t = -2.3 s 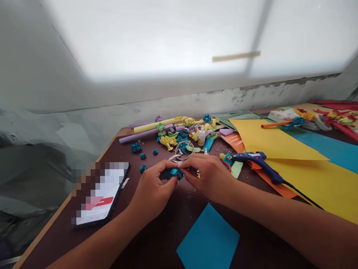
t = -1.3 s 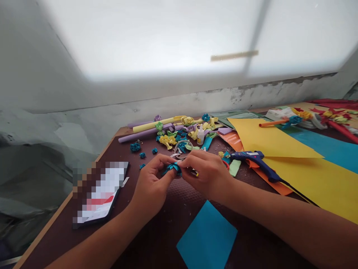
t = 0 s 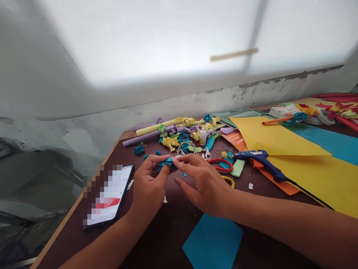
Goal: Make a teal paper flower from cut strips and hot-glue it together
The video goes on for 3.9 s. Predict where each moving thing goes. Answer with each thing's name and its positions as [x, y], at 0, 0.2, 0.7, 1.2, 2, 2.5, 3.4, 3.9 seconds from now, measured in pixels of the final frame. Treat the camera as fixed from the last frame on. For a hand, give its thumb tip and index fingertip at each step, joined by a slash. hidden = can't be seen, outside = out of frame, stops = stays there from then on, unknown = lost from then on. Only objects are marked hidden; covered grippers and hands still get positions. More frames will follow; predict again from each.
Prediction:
teal paper flower: [167, 163] [172, 163] [179, 165] [181, 174] [178, 166] [182, 164] [181, 168] [185, 169]
left hand: [173, 161]/[170, 159] [173, 160]/[173, 156] [178, 166]/[178, 159] [179, 173]/[181, 166] [181, 167]/[180, 162] [187, 169]/[184, 160] [185, 170]/[185, 163] [190, 174]/[183, 163]
right hand: [178, 177]/[169, 159] [178, 170]/[174, 156] [182, 169]/[184, 159] [190, 171]/[185, 170] [184, 164]/[183, 164] [187, 164]/[184, 159] [184, 165]/[180, 163] [189, 167]/[183, 163]

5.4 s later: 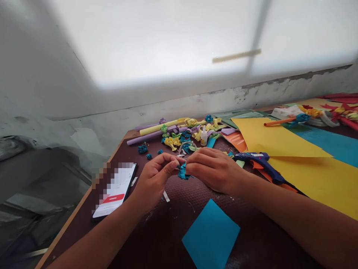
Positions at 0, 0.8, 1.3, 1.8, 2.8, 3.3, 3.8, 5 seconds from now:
teal paper flower: [182, 171] [178, 163] [179, 170] [183, 170] [183, 171] [181, 171] [180, 167] [176, 167]
left hand: [178, 160]/[179, 165] [183, 167]/[184, 156] [183, 171]/[187, 164] [185, 173]/[190, 162] [185, 172]/[190, 163] [185, 172]/[186, 167] [185, 168]/[184, 161] [178, 168]/[174, 163]
right hand: [191, 170]/[185, 174] [187, 169]/[186, 167] [188, 173]/[188, 168] [187, 167]/[194, 169] [187, 166]/[183, 167] [186, 166]/[182, 165] [185, 164]/[179, 160] [182, 172]/[178, 157]

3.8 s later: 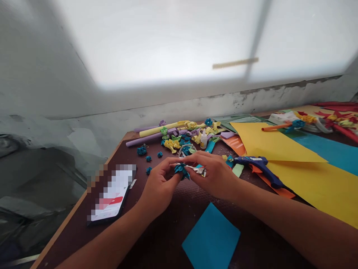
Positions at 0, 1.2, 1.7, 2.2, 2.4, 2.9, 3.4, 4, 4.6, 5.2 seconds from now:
teal paper flower: [181, 170] [178, 170] [181, 176] [179, 175] [173, 171] [179, 172] [179, 175] [180, 176] [181, 175] [184, 176]
left hand: [186, 171]/[185, 164] [179, 171]/[175, 165] [180, 178]/[183, 171] [179, 175]/[178, 174] [175, 169]/[173, 170] [178, 174]/[178, 170] [180, 175]/[185, 167] [181, 177]/[186, 169] [180, 172]/[185, 164] [187, 174]/[188, 166]
right hand: [186, 167]/[180, 163] [184, 175]/[180, 160] [190, 171]/[188, 173] [183, 172]/[180, 173] [182, 180]/[172, 171] [185, 177]/[186, 168] [186, 178]/[188, 172] [187, 179]/[189, 173] [185, 168]/[185, 168] [186, 172]/[184, 171]

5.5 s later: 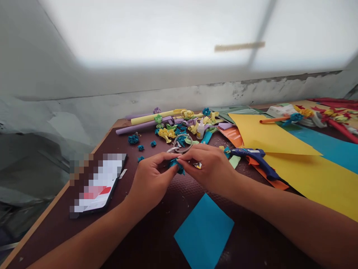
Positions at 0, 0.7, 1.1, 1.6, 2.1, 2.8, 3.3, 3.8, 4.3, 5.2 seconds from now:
teal paper flower: [177, 166] [173, 165] [171, 165] [175, 162] [175, 157] [175, 162] [176, 161] [175, 162] [176, 164] [179, 168]
left hand: [182, 164]/[183, 157] [181, 162]/[182, 158] [178, 162]/[182, 158] [178, 159]/[179, 149] [174, 154]/[174, 145] [175, 161]/[179, 155] [177, 163]/[175, 158] [175, 165]/[181, 151] [173, 166]/[181, 157] [180, 168]/[185, 153]
right hand: [180, 160]/[180, 164] [179, 160]/[178, 159] [177, 169]/[174, 166] [184, 161]/[175, 157] [176, 167]/[173, 149] [180, 165]/[181, 157] [179, 171]/[182, 153] [180, 166]/[184, 154] [181, 167]/[183, 158] [182, 165]/[188, 167]

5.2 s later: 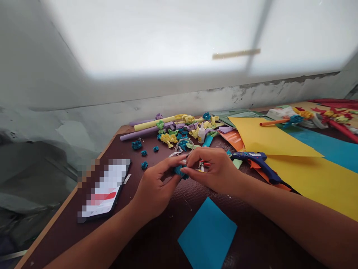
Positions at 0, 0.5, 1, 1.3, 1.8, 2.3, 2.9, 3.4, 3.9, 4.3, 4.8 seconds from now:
teal paper flower: [181, 172] [180, 171] [174, 168] [171, 165] [177, 167] [177, 169] [168, 160] [179, 164] [178, 170] stops
left hand: [182, 172]/[187, 157] [180, 172]/[188, 161] [179, 168]/[181, 162] [175, 164]/[176, 161] [176, 169]/[176, 155] [177, 171]/[175, 152] [172, 158]/[173, 153] [180, 166]/[185, 152] [177, 173]/[186, 163] [175, 172]/[188, 164] [180, 172]/[186, 167]
right hand: [184, 169]/[190, 171] [185, 167]/[181, 166] [181, 169]/[177, 171] [180, 171]/[175, 165] [183, 165]/[176, 162] [183, 166]/[180, 168] [178, 172]/[171, 159] [184, 164]/[189, 158] [183, 177]/[186, 173] [185, 178]/[186, 170] [184, 167]/[186, 166]

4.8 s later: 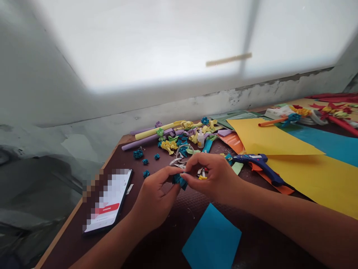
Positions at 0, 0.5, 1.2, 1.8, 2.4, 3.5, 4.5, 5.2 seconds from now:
teal paper flower: [180, 180] [181, 180] [178, 177] [175, 173] [180, 177] [181, 179] [175, 175] [171, 169]
left hand: [180, 179]/[186, 174] [181, 180]/[188, 171] [182, 177]/[184, 172] [181, 172]/[180, 168] [180, 178]/[184, 173] [182, 180]/[189, 172] [176, 174]/[181, 165] [173, 170]/[172, 165]
right hand: [184, 175]/[186, 173] [182, 174]/[180, 174] [185, 174]/[182, 173] [184, 176]/[175, 167] [187, 173]/[181, 173] [187, 172]/[187, 176] [181, 178]/[178, 167] [182, 188]/[168, 179]

